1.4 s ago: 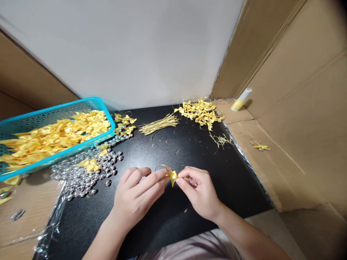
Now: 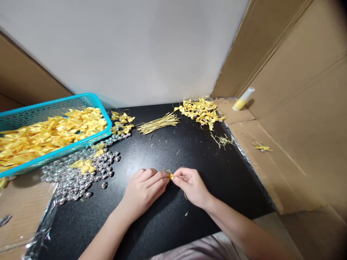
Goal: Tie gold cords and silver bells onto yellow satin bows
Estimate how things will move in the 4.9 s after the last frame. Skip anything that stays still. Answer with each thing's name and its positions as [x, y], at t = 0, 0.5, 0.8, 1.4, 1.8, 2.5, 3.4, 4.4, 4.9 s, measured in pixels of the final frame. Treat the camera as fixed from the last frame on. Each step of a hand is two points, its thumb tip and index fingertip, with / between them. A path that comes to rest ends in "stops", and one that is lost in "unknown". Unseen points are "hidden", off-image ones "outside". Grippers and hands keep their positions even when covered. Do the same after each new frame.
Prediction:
left hand: [167, 180]/[169, 180] [161, 175]/[163, 177] [157, 176]/[160, 177] [162, 177]/[166, 181] [164, 178]/[164, 177] [165, 177]/[166, 179] [165, 178]/[167, 180] [165, 180]/[161, 164] [166, 177]/[163, 175]

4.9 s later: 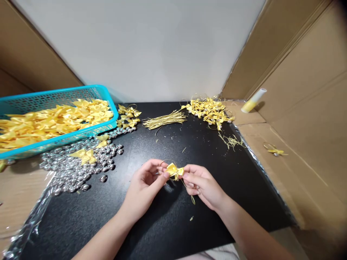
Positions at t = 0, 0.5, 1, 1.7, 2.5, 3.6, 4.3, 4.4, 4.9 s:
yellow satin bow with silver bell: [175, 171] [175, 168] [174, 169] [173, 170] [174, 173] [178, 182] stops
gold cord: [190, 195] [187, 188] [184, 195] [183, 196] [180, 188] [185, 187] stops
left hand: [171, 173]/[168, 171] [173, 174]/[166, 157] [170, 190]/[178, 179] [177, 180]/[173, 182] [173, 177]/[173, 173] [180, 181]/[175, 184] [174, 184]/[177, 182] [173, 183]/[176, 182] [172, 181]/[176, 182]

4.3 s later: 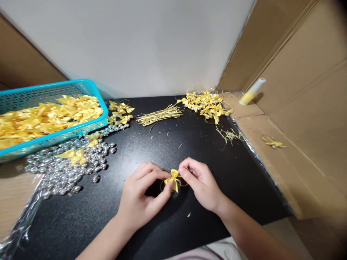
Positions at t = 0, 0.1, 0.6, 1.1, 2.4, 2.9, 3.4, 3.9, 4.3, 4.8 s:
yellow satin bow with silver bell: [173, 179] [173, 178] [174, 178] [173, 177] [175, 169] [172, 153] [171, 166] [171, 174] [174, 169] [173, 168]
gold cord: [183, 185] [183, 186] [183, 185] hidden [187, 180] [185, 180] [185, 177] [178, 184] [188, 176] [186, 176]
left hand: [169, 182]/[172, 180] [168, 181]/[172, 180] [168, 179]/[172, 180] [168, 178]/[171, 179] [171, 167]/[165, 150] [167, 155]/[164, 155] [165, 158]/[171, 156] [172, 165]/[181, 165] [174, 171]/[171, 167] [173, 162]/[169, 166]
right hand: [179, 169]/[180, 178] [179, 169]/[180, 178] [178, 169]/[179, 178] [176, 172]/[175, 179] [175, 168]/[171, 160] [172, 163]/[174, 149] [173, 169]/[175, 160] [172, 174]/[171, 167] [173, 169]/[176, 165] [179, 161]/[178, 160]

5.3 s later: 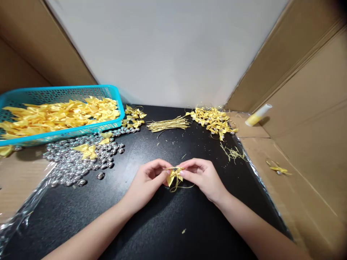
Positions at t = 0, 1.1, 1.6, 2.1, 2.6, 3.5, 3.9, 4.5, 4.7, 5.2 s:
yellow satin bow with silver bell: [175, 176] [173, 178] [174, 178] [175, 179] [176, 178] [176, 180] [175, 175] [176, 172] [174, 173] [168, 164]
gold cord: [186, 187] [190, 179] [188, 186] [187, 186] [188, 186] [192, 178] [193, 178] [193, 177] [194, 177] [186, 183]
left hand: [175, 171]/[174, 173] [177, 177]/[174, 177] [179, 182]/[174, 180] [179, 180]/[174, 181] [177, 178]/[173, 177] [178, 179]/[173, 179] [179, 179]/[173, 173] [175, 171]/[173, 170] [178, 175]/[175, 172] [170, 168]/[165, 170]
right hand: [178, 175]/[180, 170] [181, 174]/[182, 178] [182, 174]/[180, 172] [182, 169]/[181, 172] [181, 170]/[180, 171] [183, 174]/[182, 179] [184, 174]/[184, 178] [181, 171]/[182, 172] [180, 172]/[179, 176] [189, 163]/[189, 168]

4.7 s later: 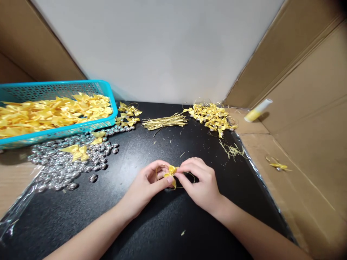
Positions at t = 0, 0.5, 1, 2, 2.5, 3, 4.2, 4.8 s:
yellow satin bow with silver bell: [171, 174] [165, 164] [167, 168] [192, 158] [192, 156] [167, 152] [173, 183] [180, 189]
gold cord: [192, 178] [185, 184] [195, 164] [220, 151] [202, 137] [203, 157] [191, 149] [176, 149]
gold cord: hidden [150, 161] [156, 158] [168, 154] [181, 153] [139, 138] [127, 143] [127, 143]
left hand: [175, 176]/[173, 173] [167, 168]/[162, 171] [170, 170]/[166, 167] [164, 204]/[160, 208] [176, 152]/[173, 155] [130, 145]/[128, 142] [169, 190]/[168, 192] [171, 195]/[179, 192]
right hand: [178, 172]/[177, 177] [188, 163]/[188, 167] [226, 134]/[222, 138] [262, 88]/[264, 92] [207, 98]/[208, 100] [237, 133]/[237, 138] [214, 99]/[218, 100] [177, 106]/[180, 106]

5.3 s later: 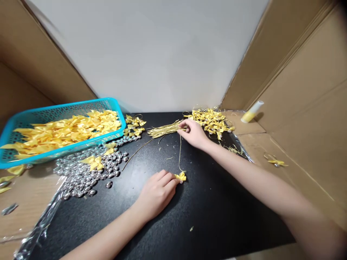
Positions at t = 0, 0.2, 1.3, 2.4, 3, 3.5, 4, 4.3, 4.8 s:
yellow satin bow with silver bell: [181, 177] [182, 177] [183, 185] stops
gold cord: [136, 151] [136, 151] [144, 147] [179, 164] [180, 170] [182, 179] [183, 175] [183, 177] [175, 190]
left hand: [176, 184]/[180, 183] [176, 184]/[181, 182] [129, 156]/[128, 159] [165, 166]/[169, 168] [176, 169]/[171, 167] [179, 173]/[173, 172] [182, 177]/[174, 174] [180, 176]/[172, 173] [180, 178]/[172, 177]
right hand: [179, 131]/[179, 130] [182, 170]/[182, 169] [196, 166]/[192, 169] [192, 163]/[192, 168] [186, 172]/[190, 172] [184, 176]/[189, 175] [183, 176]/[188, 175] [184, 176]/[188, 174] [182, 185]/[185, 181]

